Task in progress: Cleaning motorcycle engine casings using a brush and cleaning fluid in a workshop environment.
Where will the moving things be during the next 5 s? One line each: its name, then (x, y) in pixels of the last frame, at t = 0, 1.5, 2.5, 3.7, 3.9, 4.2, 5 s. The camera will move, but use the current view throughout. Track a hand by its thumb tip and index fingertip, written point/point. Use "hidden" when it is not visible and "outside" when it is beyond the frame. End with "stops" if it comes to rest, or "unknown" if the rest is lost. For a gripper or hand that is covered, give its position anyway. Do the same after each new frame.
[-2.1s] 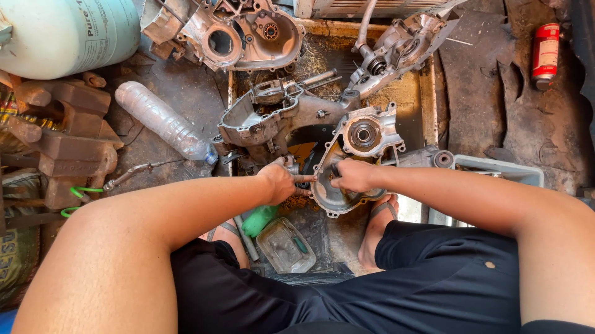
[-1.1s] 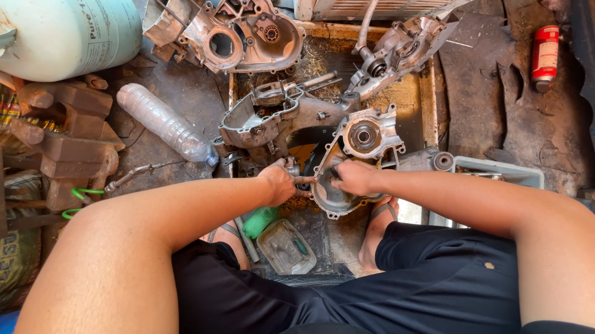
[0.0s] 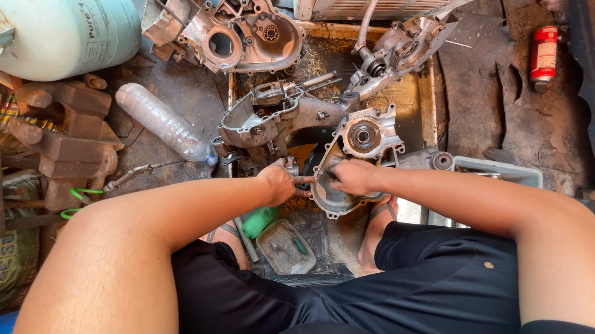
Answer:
small dark cleaning brush: (333, 175) (339, 174) (337, 177) (338, 175) (340, 172) (337, 178) (341, 189)

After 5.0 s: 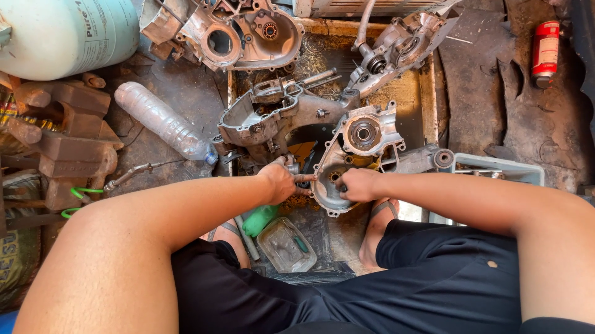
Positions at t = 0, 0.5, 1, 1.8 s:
small dark cleaning brush: (342, 187) (338, 179) (337, 182) (338, 174)
left hand: (284, 190)/(291, 190) (284, 192)/(293, 193) (284, 191)/(291, 192) (280, 196)/(310, 194)
right hand: (338, 193)/(340, 191) (337, 187)/(341, 188) (342, 189)/(347, 186) (335, 176)/(334, 180)

